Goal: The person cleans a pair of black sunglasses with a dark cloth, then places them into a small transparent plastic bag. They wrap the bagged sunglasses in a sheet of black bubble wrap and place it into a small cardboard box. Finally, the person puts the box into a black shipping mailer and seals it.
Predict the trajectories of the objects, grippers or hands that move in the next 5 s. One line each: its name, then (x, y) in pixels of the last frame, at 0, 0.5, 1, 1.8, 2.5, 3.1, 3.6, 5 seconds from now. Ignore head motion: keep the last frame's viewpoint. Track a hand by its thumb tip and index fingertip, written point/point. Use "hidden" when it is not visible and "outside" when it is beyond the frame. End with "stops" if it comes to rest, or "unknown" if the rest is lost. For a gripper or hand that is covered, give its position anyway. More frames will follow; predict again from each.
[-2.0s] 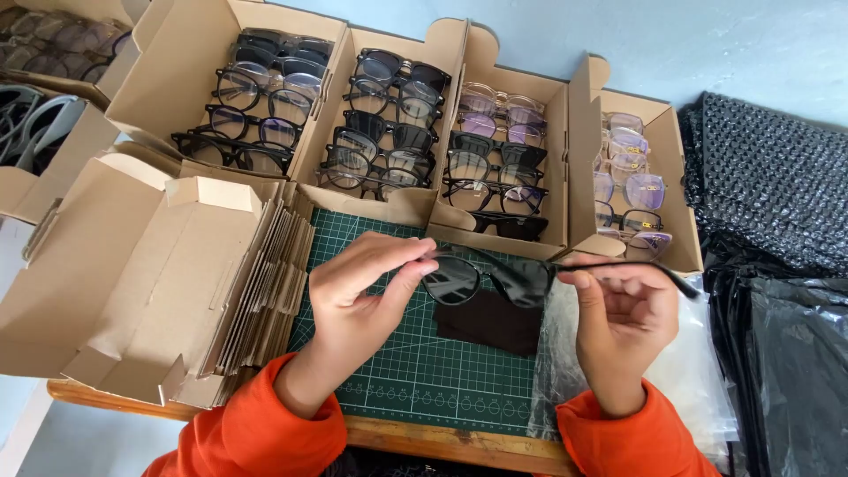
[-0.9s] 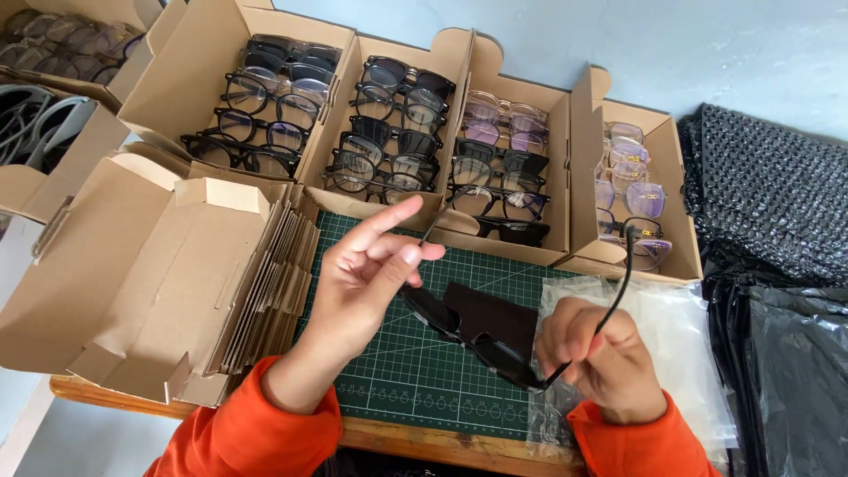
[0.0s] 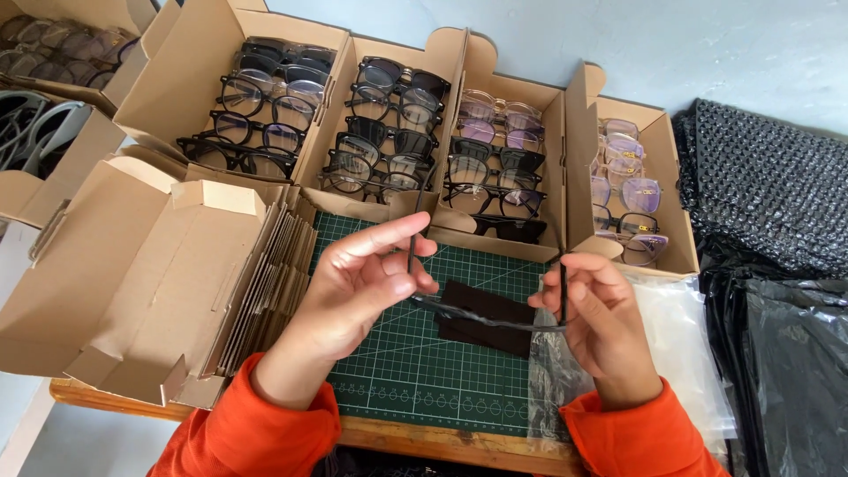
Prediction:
black sunglasses: (488, 319) (476, 263) (453, 322) (476, 323) (463, 271) (462, 260) (469, 254) (535, 302)
dark cleaning cloth: (486, 315) (486, 315) (486, 315) (486, 315) (486, 315) (479, 322) (538, 312) (612, 292)
left hand: (412, 284)/(419, 221) (409, 243)/(405, 223) (430, 253)/(443, 239) (397, 277)/(471, 280) (401, 245)/(404, 229) (409, 256)/(414, 243) (405, 264)/(409, 254) (504, 362)/(477, 303)
right hand: (574, 288)/(564, 263) (553, 324)/(561, 312) (558, 360)/(542, 322) (576, 317)/(565, 306) (584, 284)/(599, 275) (513, 315)/(514, 312) (573, 265)/(552, 275) (585, 276)/(602, 234)

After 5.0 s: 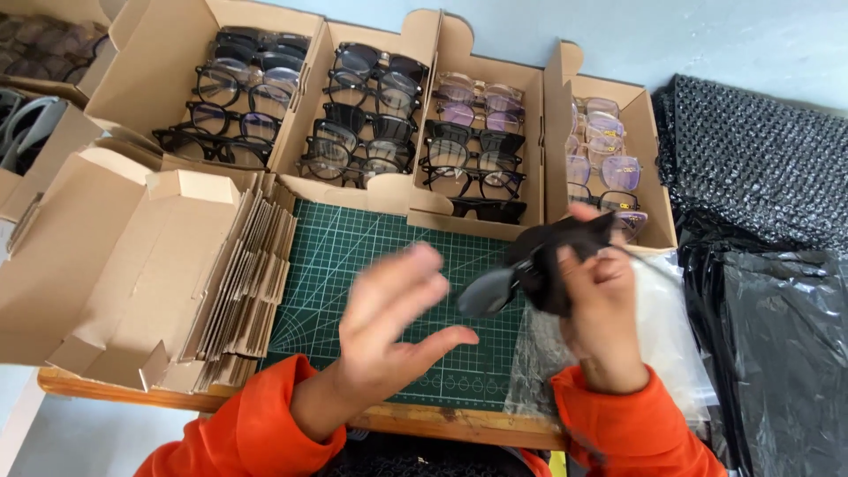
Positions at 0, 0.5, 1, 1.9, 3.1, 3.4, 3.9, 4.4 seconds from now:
black sunglasses: (510, 280) (493, 314) (465, 320) (467, 288) (476, 297) stops
dark cleaning cloth: (554, 254) (546, 304) (526, 325) (497, 273) (504, 254) (507, 254) (513, 253) (487, 256)
left hand: (474, 336)/(441, 277) (534, 420)/(546, 357) (577, 400)/(586, 349) (437, 346)/(441, 341) (443, 346)/(446, 341) stops
right hand: (557, 252)/(574, 210) (541, 280)/(546, 237) (508, 274)/(507, 226) (502, 252)/(508, 254) (502, 264)/(506, 260) (501, 266)/(503, 249) (515, 256)/(516, 237) (490, 274)/(491, 264)

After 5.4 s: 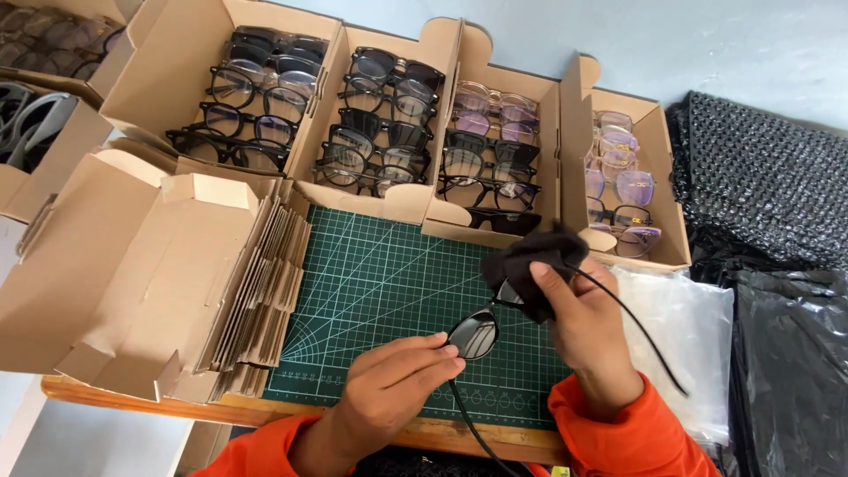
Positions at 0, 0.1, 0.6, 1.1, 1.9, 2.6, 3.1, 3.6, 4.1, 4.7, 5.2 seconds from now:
black sunglasses: (490, 311) (488, 312) (491, 311) (471, 279) (503, 281) (486, 277) (479, 277) (485, 276) (488, 274) (481, 269) (499, 276)
dark cleaning cloth: (533, 268) (522, 275) (539, 267) (581, 253) (483, 315) (472, 310) (481, 305) (473, 311) (466, 311) (477, 302) (477, 310)
left hand: (458, 373)/(460, 363) (455, 369)/(459, 362) (454, 368)/(459, 361) (435, 346)/(438, 343) (457, 368)/(468, 360) (463, 362)/(469, 357) stops
right hand: (538, 267)/(530, 253) (522, 277)/(516, 260) (535, 267)/(531, 247) (591, 251)/(588, 224) (474, 314)/(468, 298) (456, 324)/(460, 307) (481, 312)/(482, 334) (464, 316)/(457, 310) (456, 333)/(456, 304) (472, 305)/(480, 325) (461, 319)/(465, 300)

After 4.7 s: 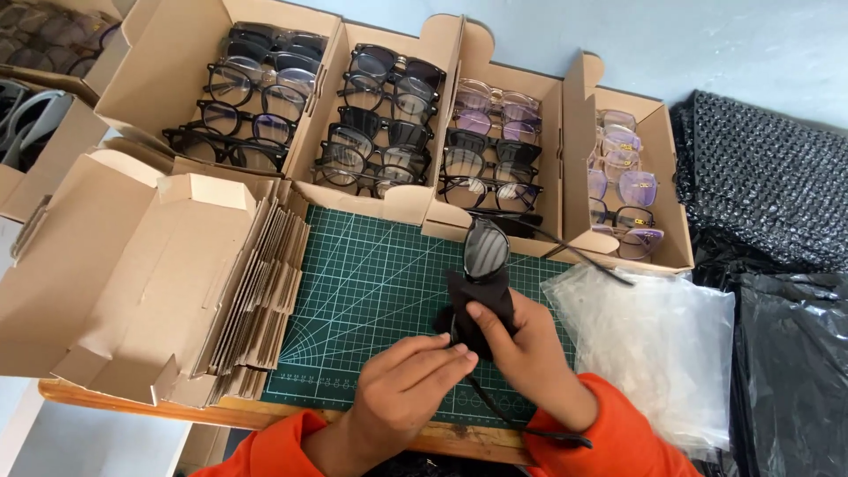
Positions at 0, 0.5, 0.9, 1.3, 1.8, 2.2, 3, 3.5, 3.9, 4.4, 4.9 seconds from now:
black sunglasses: (484, 272) (502, 279) (498, 281) (503, 310) (503, 324) (496, 328) (497, 337) (500, 337) (494, 333) (489, 289) (468, 299)
dark cleaning cloth: (480, 305) (480, 312) (486, 315) (578, 257) (581, 265) (562, 259) (626, 263) (617, 259) (565, 262) (502, 384) (526, 372)
left hand: (470, 365)/(475, 360) (466, 366)/(473, 361) (468, 370)/(474, 365) (469, 379)/(473, 379) (468, 383)/(468, 381) (472, 390)/(468, 389) (465, 390)/(464, 386) (466, 388)/(469, 392) (465, 391)/(464, 391) (448, 366)/(461, 368) (456, 368)/(466, 380)
right hand: (475, 308)/(482, 328) (463, 322)/(467, 302) (471, 318)/(487, 327) (577, 277)/(569, 280) (562, 273)/(548, 276) (548, 266)/(548, 290) (604, 260)/(600, 249) (594, 259)/(584, 240) (548, 271)/(534, 263) (493, 440)/(454, 350) (487, 396)/(451, 365)

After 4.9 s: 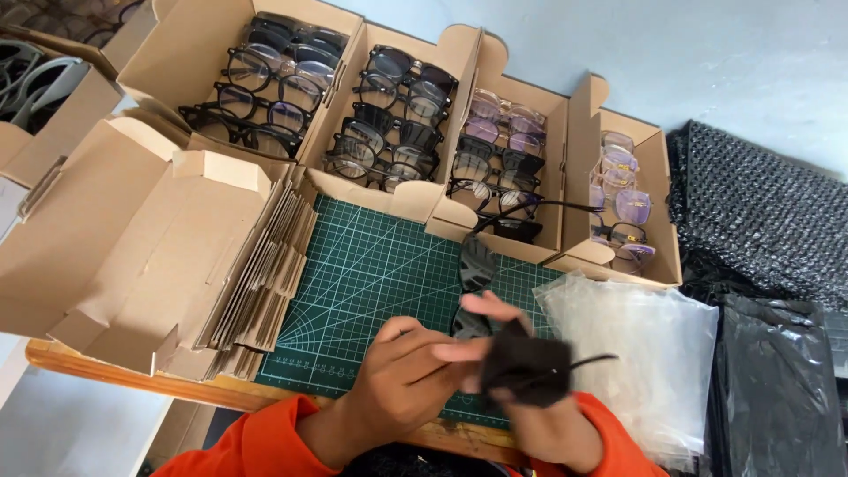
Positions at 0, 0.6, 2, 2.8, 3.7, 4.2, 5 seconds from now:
black sunglasses: (474, 291) (470, 291) (509, 319) (512, 327) (530, 326) (528, 325) (537, 350)
dark cleaning cloth: (526, 364) (528, 348) (575, 310) (560, 294) (581, 303) (573, 303) (585, 304)
left hand: (461, 355)/(469, 368) (469, 354)/(480, 347) (466, 333)/(467, 315) (483, 365)/(481, 333) (481, 358)/(483, 326) (484, 363)/(483, 335) (491, 379)/(492, 356)
right hand: (488, 386)/(453, 355) (496, 364)/(474, 330) (561, 304)/(541, 278) (560, 298)/(554, 263) (590, 287)/(608, 260) (590, 286)/(609, 240) (596, 309)/(633, 240)

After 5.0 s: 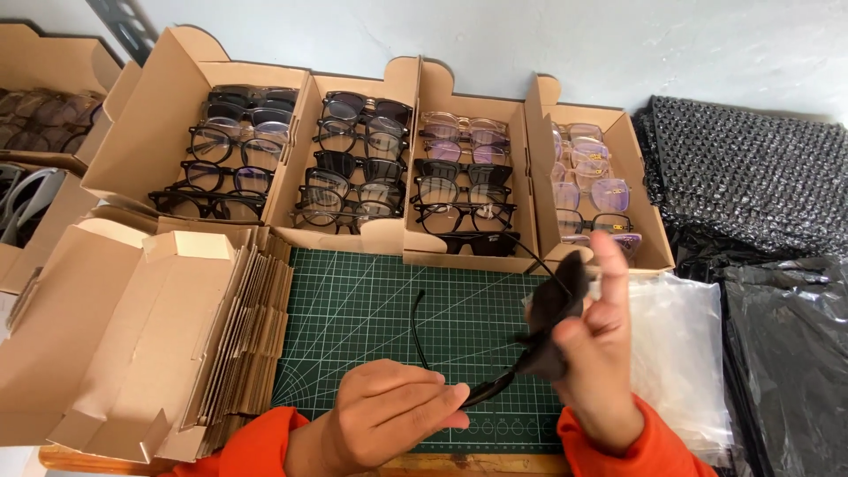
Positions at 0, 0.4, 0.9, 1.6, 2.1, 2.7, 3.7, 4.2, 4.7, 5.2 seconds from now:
black sunglasses: (510, 374) (512, 369) (510, 355) (469, 311) (493, 333) (520, 339) (522, 337) (523, 336) (517, 319) (516, 329)
dark cleaning cloth: (554, 315) (549, 315) (565, 305) (466, 362) (474, 361) (480, 380) (472, 381) (470, 383) (476, 356) (472, 362)
left hand: (471, 412)/(463, 390) (468, 408)/(461, 389) (462, 398)/(455, 384) (432, 380)/(406, 366) (451, 405)/(433, 391) (468, 417)/(454, 394) (466, 412)/(458, 396) (454, 409)/(458, 408) (468, 406)/(452, 384) (466, 402)/(450, 383)
right hand: (560, 322)/(594, 238) (545, 337)/(572, 258) (587, 290)/(599, 303) (483, 369)/(492, 360) (470, 380)/(496, 357) (476, 378)/(492, 394) (462, 408)/(472, 389) (462, 407)/(475, 405) (496, 357)/(486, 356) (471, 393)/(490, 314)

